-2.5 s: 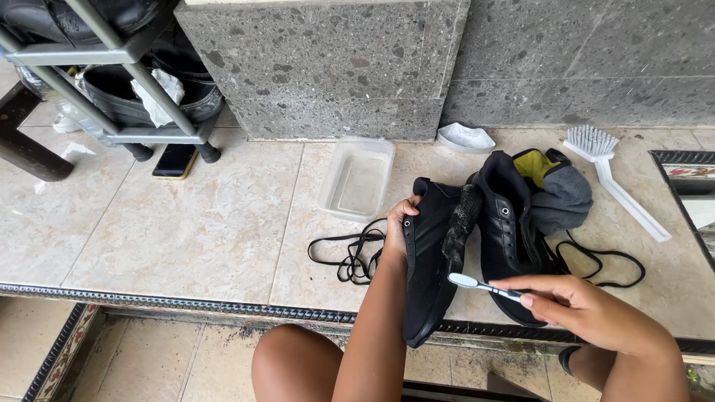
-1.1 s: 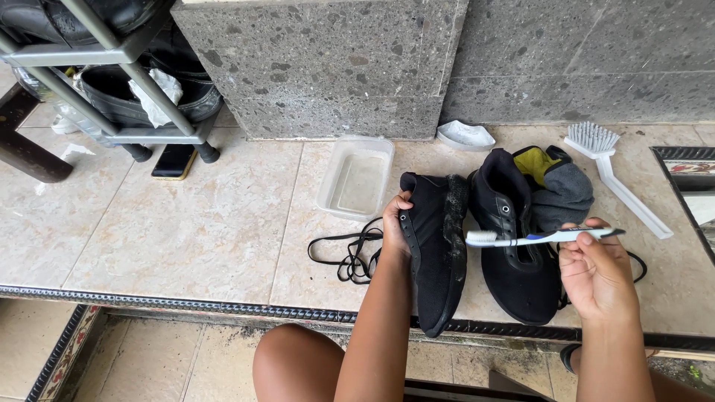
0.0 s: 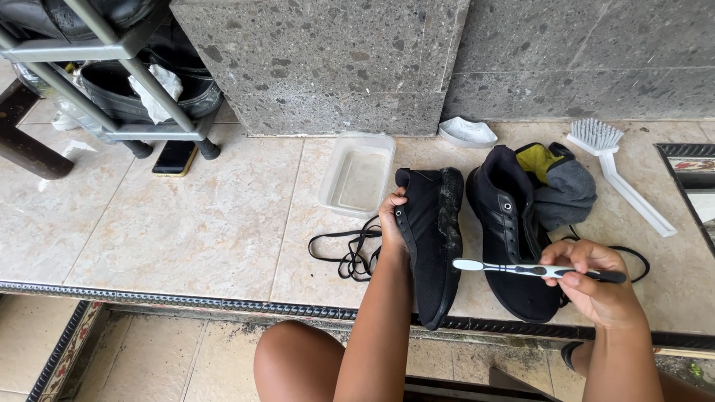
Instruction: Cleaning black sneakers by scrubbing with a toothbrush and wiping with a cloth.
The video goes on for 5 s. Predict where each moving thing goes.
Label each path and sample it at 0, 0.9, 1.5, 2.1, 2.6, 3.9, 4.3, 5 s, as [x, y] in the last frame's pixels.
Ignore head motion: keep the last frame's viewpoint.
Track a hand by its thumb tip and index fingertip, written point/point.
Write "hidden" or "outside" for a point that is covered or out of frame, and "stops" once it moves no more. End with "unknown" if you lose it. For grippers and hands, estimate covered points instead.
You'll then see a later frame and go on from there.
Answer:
white and black toothbrush: [538, 270] [532, 263] [537, 259] [532, 256] [532, 274] [530, 294] [530, 287] [519, 300]
right hand: [564, 278]/[579, 275] [556, 268]/[571, 264] [560, 262]/[577, 260] [553, 261]/[571, 261] [556, 275]/[569, 269] [554, 290]/[565, 286] [554, 285]/[566, 280] [537, 299]/[553, 294]

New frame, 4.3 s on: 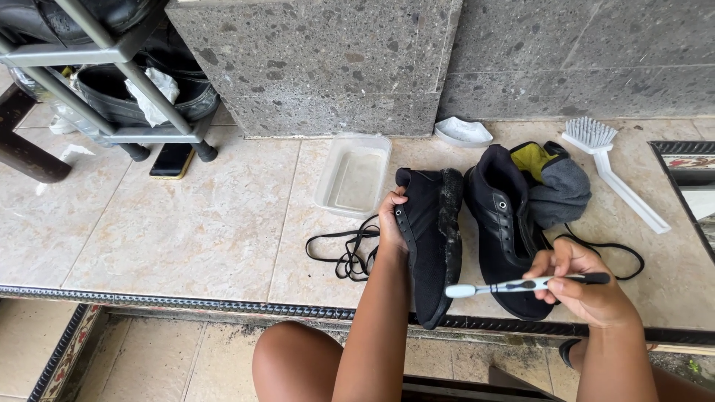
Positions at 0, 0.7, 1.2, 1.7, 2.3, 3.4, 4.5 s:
white and black toothbrush: [527, 285] [516, 299] [516, 298] [524, 290] [530, 284] [529, 266] [534, 254]
right hand: [551, 283]/[562, 277] [534, 297]/[550, 292] [534, 295]/[549, 290] [545, 285]/[558, 281] [552, 280]/[566, 275] [550, 264]/[555, 257] [553, 257]/[561, 252]

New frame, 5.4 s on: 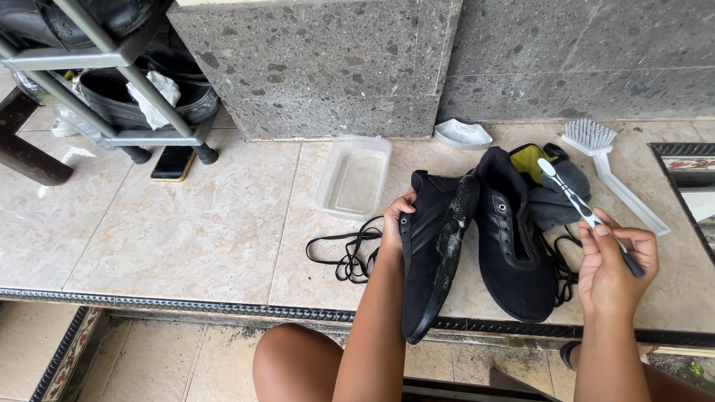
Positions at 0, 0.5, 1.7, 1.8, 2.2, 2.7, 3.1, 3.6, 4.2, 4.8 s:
white and black toothbrush: [589, 216] [543, 231] hidden hidden hidden hidden hidden hidden hidden hidden
gray and yellow cloth: [553, 186] [553, 186] [538, 204] [536, 217] [539, 213] [545, 219] [546, 224] [548, 221] [535, 230] [535, 230]
left hand: [412, 207]/[409, 206] [414, 208]/[415, 200] [411, 213]/[411, 213] [414, 210]/[422, 208] [416, 211]/[418, 209] [415, 213]/[420, 211] [420, 214]/[427, 207] [415, 215]/[420, 209] [405, 211]/[409, 208] [405, 207]/[407, 204]
right hand: [596, 227]/[612, 236] [593, 221]/[593, 210] [517, 163]/[512, 161] [500, 180]/[476, 173] [500, 189]/[480, 196] [499, 188]/[478, 181] [509, 188]/[492, 180] [503, 188]/[484, 179] [475, 226]/[454, 229] [471, 225]/[447, 211]

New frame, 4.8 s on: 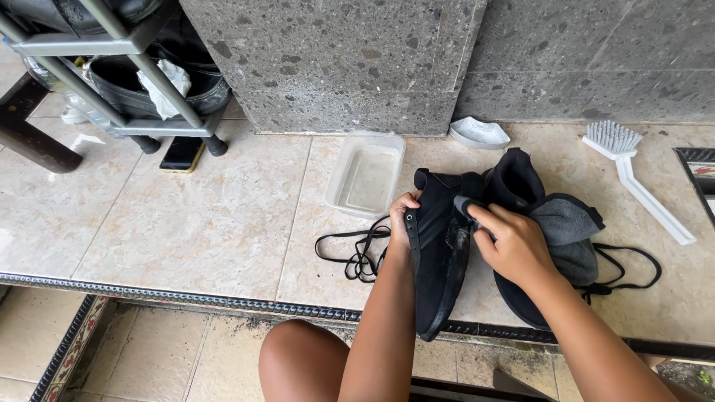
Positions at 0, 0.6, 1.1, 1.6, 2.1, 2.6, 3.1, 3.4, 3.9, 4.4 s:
gray and yellow cloth: [555, 233] [551, 230] [550, 232] [552, 236] [552, 240] [551, 242] [555, 239] [555, 238] [553, 241] [552, 249]
right hand: [487, 226]/[462, 211] [495, 213]/[478, 196] [492, 233]/[473, 217] [496, 231]/[475, 226] [484, 247]/[460, 236] [482, 244]/[458, 232] [484, 235]/[458, 237] [481, 229]/[460, 235] [483, 244]/[462, 257] [485, 258]/[464, 275]

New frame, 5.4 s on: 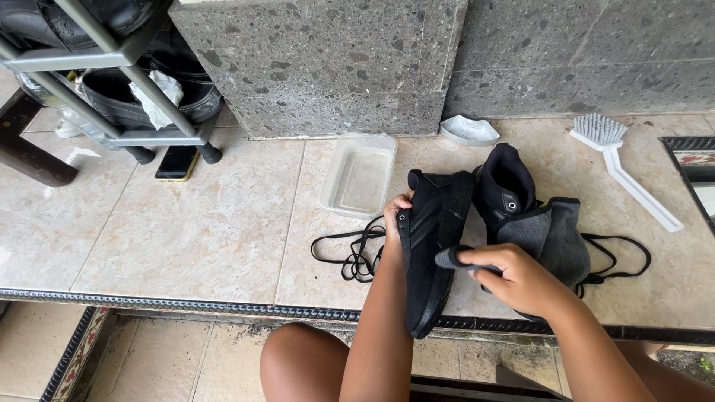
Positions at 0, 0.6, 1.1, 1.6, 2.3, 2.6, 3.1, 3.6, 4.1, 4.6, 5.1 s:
gray and yellow cloth: [540, 245] [538, 243] [544, 248] [539, 248] [534, 257] [521, 281] [536, 274] [523, 283] [539, 277] [541, 273] [540, 256]
right hand: [481, 269]/[451, 255] [480, 280]/[446, 266] [484, 255]/[460, 238] [489, 266]/[458, 246] [478, 285]/[444, 275] [438, 339]/[429, 341] [475, 276]/[458, 265] [446, 324]/[435, 323] [478, 264]/[461, 254] [469, 252]/[445, 233] [487, 207]/[471, 190]

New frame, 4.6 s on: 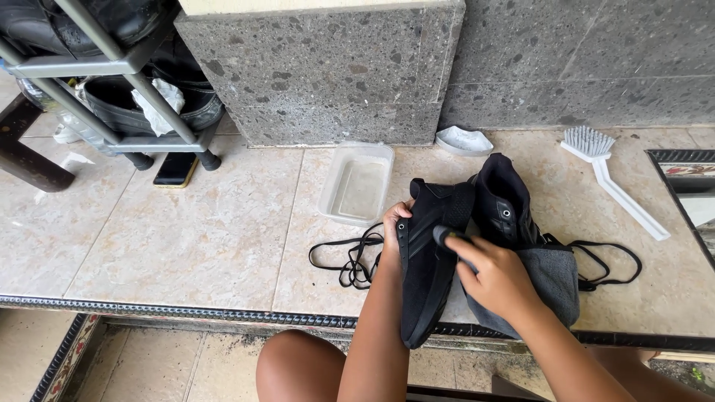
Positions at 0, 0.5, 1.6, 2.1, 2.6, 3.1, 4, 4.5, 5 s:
white and black toothbrush: hidden hidden hidden hidden [548, 246] [548, 247] [549, 249] [558, 230] [602, 197]
gray and yellow cloth: [536, 281] [536, 265] [526, 280] [558, 187] [575, 158] stops
left hand: [408, 213]/[414, 208] [414, 215]/[417, 212] [405, 214]/[400, 215] [403, 217]/[397, 217] stops
right hand: [466, 260]/[443, 241] [484, 216]/[468, 200] [473, 245]/[458, 229] [588, 150]/[679, 100] [557, 216]/[544, 204] [551, 236]/[547, 218] [538, 232]/[535, 236] [559, 231]/[554, 232] [612, 215]/[608, 202]

